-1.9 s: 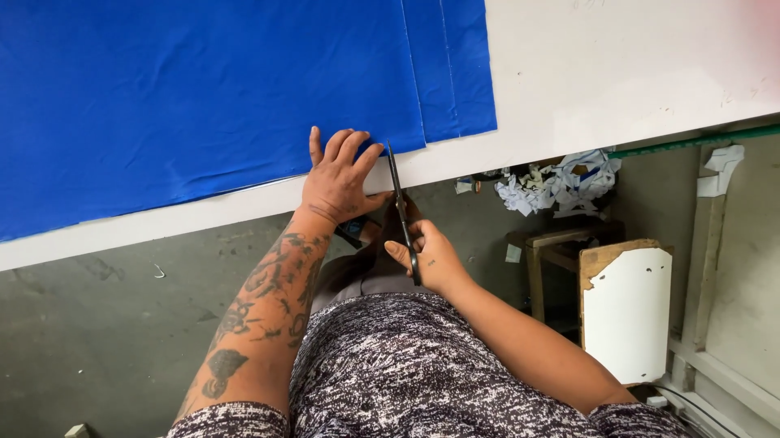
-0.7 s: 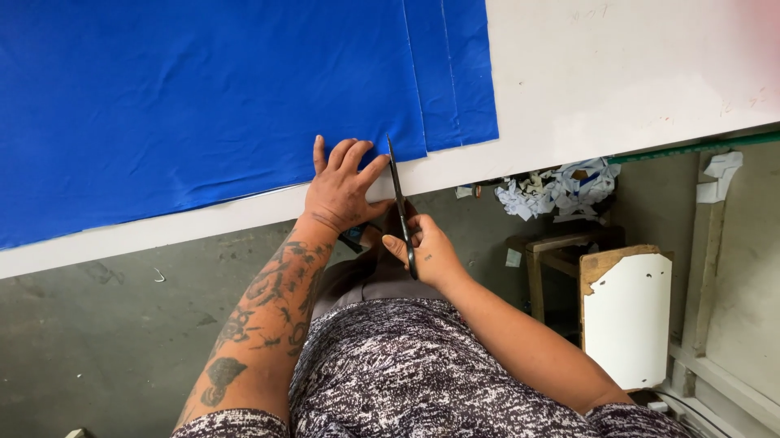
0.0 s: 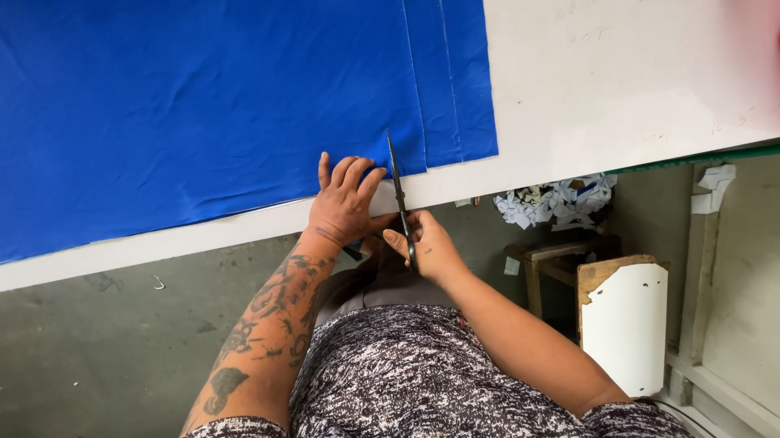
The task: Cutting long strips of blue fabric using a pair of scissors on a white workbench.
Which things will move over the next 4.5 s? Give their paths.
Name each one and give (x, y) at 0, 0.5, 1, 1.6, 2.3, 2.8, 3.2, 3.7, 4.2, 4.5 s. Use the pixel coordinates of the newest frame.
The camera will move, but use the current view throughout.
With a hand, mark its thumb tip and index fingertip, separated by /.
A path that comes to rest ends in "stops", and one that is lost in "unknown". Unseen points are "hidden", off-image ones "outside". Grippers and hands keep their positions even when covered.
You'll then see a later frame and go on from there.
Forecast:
black-handled metal scissors: (401, 203) (399, 188) (397, 176) (392, 156) (385, 121) (383, 107) (380, 90) (372, 59) (367, 31) (366, 33)
right hand: (381, 232)/(403, 226) (381, 214)/(401, 212) (377, 204)/(400, 204) (372, 184)/(394, 182) (365, 145)/(388, 152) (359, 131)/(384, 140) (358, 113)/(384, 124) (347, 76)/(375, 95) (341, 44)/(369, 71) (341, 47)/(370, 70)

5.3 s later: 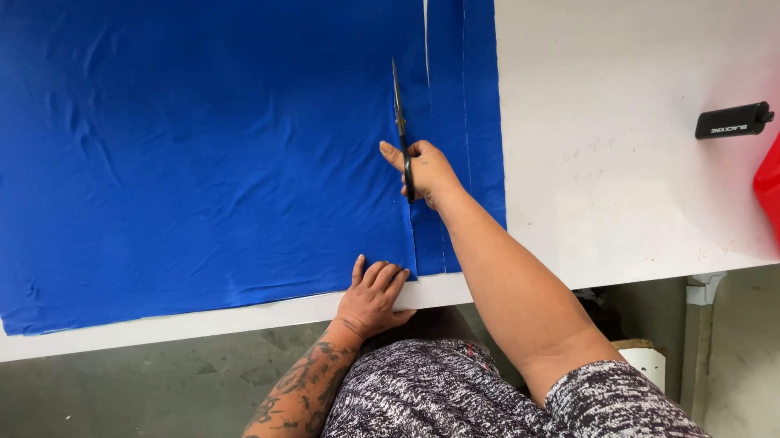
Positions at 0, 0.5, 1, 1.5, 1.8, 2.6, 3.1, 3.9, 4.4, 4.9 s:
black-handled metal scissors: (402, 130) (401, 120) (399, 103) (397, 84) (395, 67) (392, 49) (393, 46) (388, 17) outside outside
left hand: (407, 312)/(407, 271) (408, 313)/(408, 271) (408, 314)/(407, 272) (409, 313)/(407, 271) (416, 310)/(406, 273) (416, 309)/(406, 272) (417, 309)/(405, 272) (416, 311)/(406, 273) (416, 312)/(406, 274) (408, 296)/(406, 274)
right hand: (380, 141)/(401, 159) (378, 131)/(400, 149) (376, 115)/(398, 132) (376, 95)/(397, 112) (372, 69)/(394, 90) (371, 48)/(387, 77) (371, 52)/(393, 75) (364, 14)/(385, 48) outside/(394, 22) outside

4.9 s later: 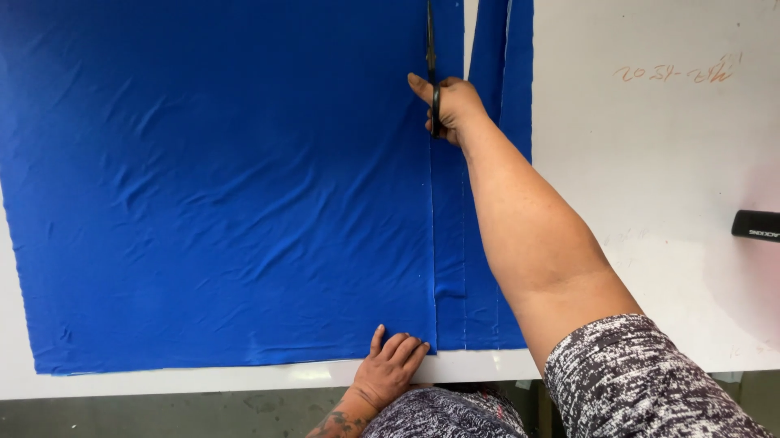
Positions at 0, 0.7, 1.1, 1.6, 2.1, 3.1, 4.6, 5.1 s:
black-handled metal scissors: (431, 67) (430, 45) (431, 34) (430, 19) (469, 22) (440, 419) (408, 386) (408, 384)
left hand: (428, 369)/(427, 345) (415, 354)/(428, 345) (416, 355)/(428, 346) (413, 356)/(428, 348) (436, 381)/(427, 342) (393, 373)/(394, 339) (395, 373)/(403, 340) (396, 373)/(403, 340)
right hand: (408, 73)/(444, 80) (408, 48)/(431, 68) (406, 38)/(442, 50) (405, 16)/(439, 41) (453, 12)/(459, 37) outside/(438, 433) (387, 421)/(409, 402) (388, 417)/(409, 398)

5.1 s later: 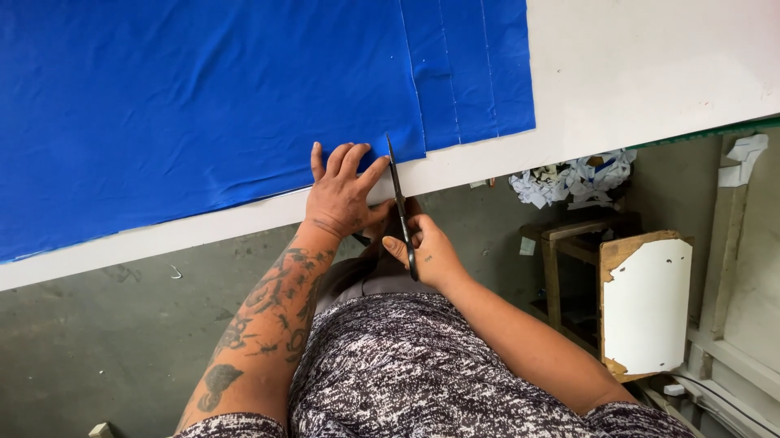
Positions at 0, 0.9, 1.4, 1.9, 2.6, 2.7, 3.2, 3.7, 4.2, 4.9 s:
black-handled metal scissors: (401, 207) (400, 186) (395, 167) (389, 146) (381, 114) (383, 116) (375, 85) (372, 65) (369, 54) (358, 3)
right hand: (383, 237)/(406, 228) (381, 219)/(400, 215) (374, 195)/(396, 195) (370, 173)/(391, 172) (361, 140)/(386, 146) (362, 142)/(385, 146) (351, 110)/(379, 121) (346, 88)/(376, 104) (342, 74)/(372, 92) (329, 21)/(364, 51)

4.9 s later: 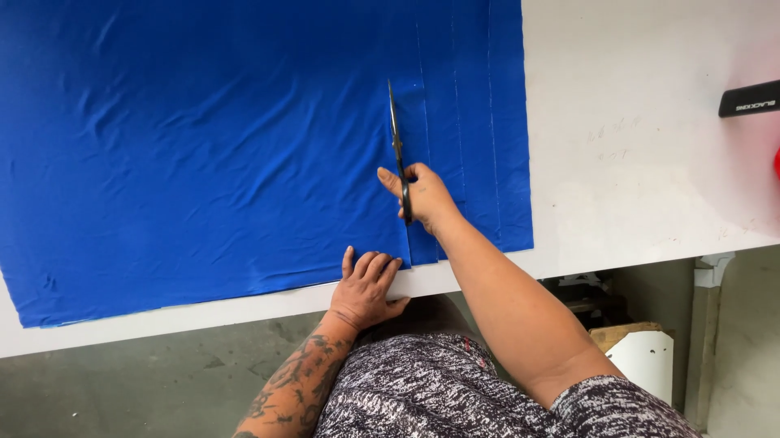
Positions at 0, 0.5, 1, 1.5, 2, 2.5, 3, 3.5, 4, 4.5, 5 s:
black-handled metal scissors: (399, 151) (396, 142) (395, 121) (389, 92) (385, 61) (383, 39) (378, 28) (377, 3) outside outside outside
left hand: (403, 301)/(399, 260) (403, 301)/(398, 260) (402, 302)/(399, 261) (403, 300)/(400, 261) (406, 296)/(398, 261) (406, 297)/(398, 261) (407, 296)/(397, 260) (407, 296)/(397, 262) (410, 296)/(398, 262) (410, 297)/(398, 262) (394, 282)/(399, 263)
right hand: (376, 167)/(397, 180) (375, 158)/(396, 171) (373, 136)/(394, 149) (368, 104)/(389, 123) (362, 66)/(381, 92) (361, 39)/(378, 71) (356, 31)/(374, 59) (353, 9)/(374, 32) outside/(386, 3) outside outside

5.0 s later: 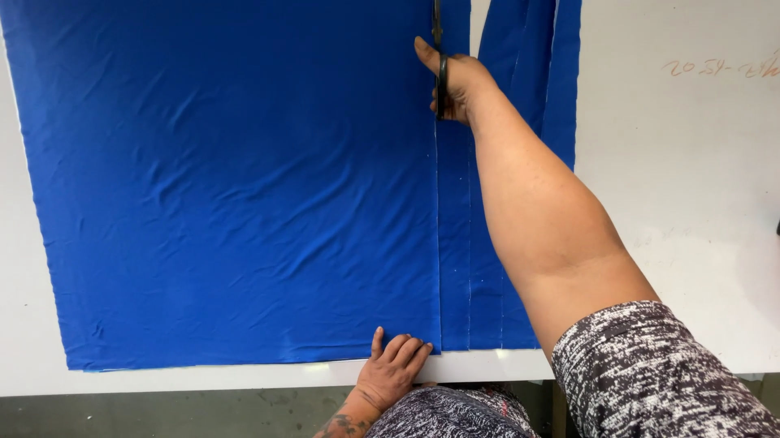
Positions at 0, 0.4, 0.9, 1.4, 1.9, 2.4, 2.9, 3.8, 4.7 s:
black-handled metal scissors: (438, 45) (439, 38) (439, 23) (439, 11) (480, 169) (456, 413) (427, 415) (410, 389) (412, 373)
left hand: (423, 364)/(430, 344) (411, 357)/(429, 345) (415, 355)/(430, 346) (417, 355)/(429, 345) (436, 380)/(429, 342) (395, 373)/(394, 345) (388, 374)/(387, 333) stops
right hand: (417, 38)/(445, 60) (414, 41)/(449, 54) (414, 24)/(436, 44) (412, 12)/(436, 34) (460, 210)/(472, 196) outside/(455, 430) outside/(425, 429) (388, 425)/(409, 404) (390, 405)/(410, 388)

